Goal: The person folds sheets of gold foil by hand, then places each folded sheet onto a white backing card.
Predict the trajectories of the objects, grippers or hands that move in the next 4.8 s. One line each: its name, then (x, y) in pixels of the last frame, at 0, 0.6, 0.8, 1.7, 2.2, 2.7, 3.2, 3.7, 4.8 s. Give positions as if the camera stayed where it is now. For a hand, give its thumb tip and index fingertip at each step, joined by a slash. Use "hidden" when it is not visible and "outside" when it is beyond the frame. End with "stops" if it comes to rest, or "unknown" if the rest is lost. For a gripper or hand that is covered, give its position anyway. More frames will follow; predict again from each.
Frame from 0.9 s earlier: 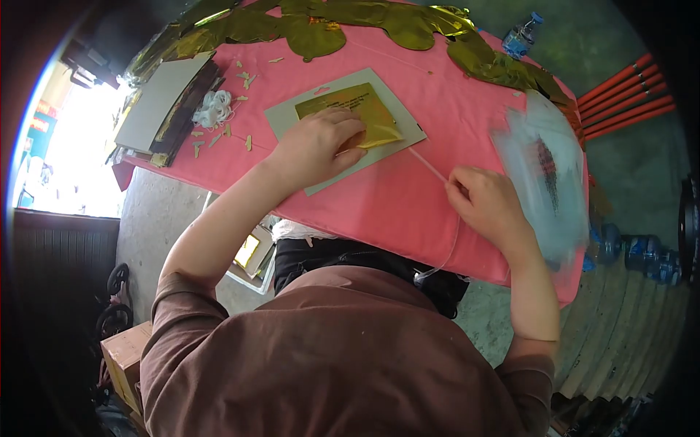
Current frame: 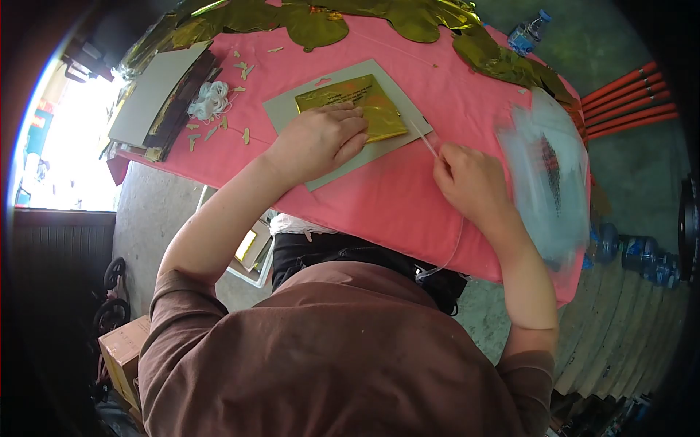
bagged backing card with folded gold foil: (348, 120) (341, 121) (342, 121) (340, 122) (342, 124) (343, 124) (341, 123) (333, 117) (339, 118)
thin translucent plastic straw: (424, 140) (405, 123) hidden hidden hidden hidden hidden hidden hidden
left hand: (363, 139)/(361, 128) (336, 127)/(341, 112) (319, 131)/(326, 116) (315, 138)/(325, 122) (317, 138)/(326, 121) (317, 137)/(325, 121) (365, 217)/(378, 198) (364, 218)/(376, 198) (363, 137)/(368, 120)
right hand: (440, 159)/(448, 162) (414, 143)/(424, 141) (391, 164)/(396, 155) (350, 192)/(339, 144) unknown

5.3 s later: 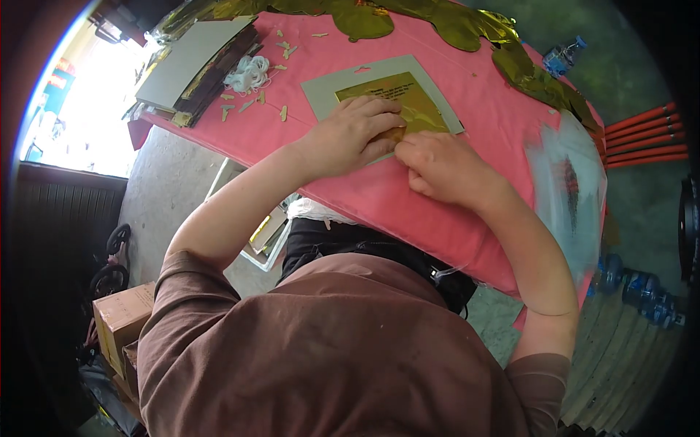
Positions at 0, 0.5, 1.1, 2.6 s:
bagged backing card with folded gold foil: (383, 109) (384, 107) (389, 130) (370, 135)
left hand: (391, 145)/(401, 125) (391, 145)/(402, 127) (374, 168)/(390, 154) (331, 166)/(323, 149)
right hand: (415, 166)/(415, 161) (431, 185)/(431, 178) (523, 185)/(532, 191) (439, 170)/(449, 180)

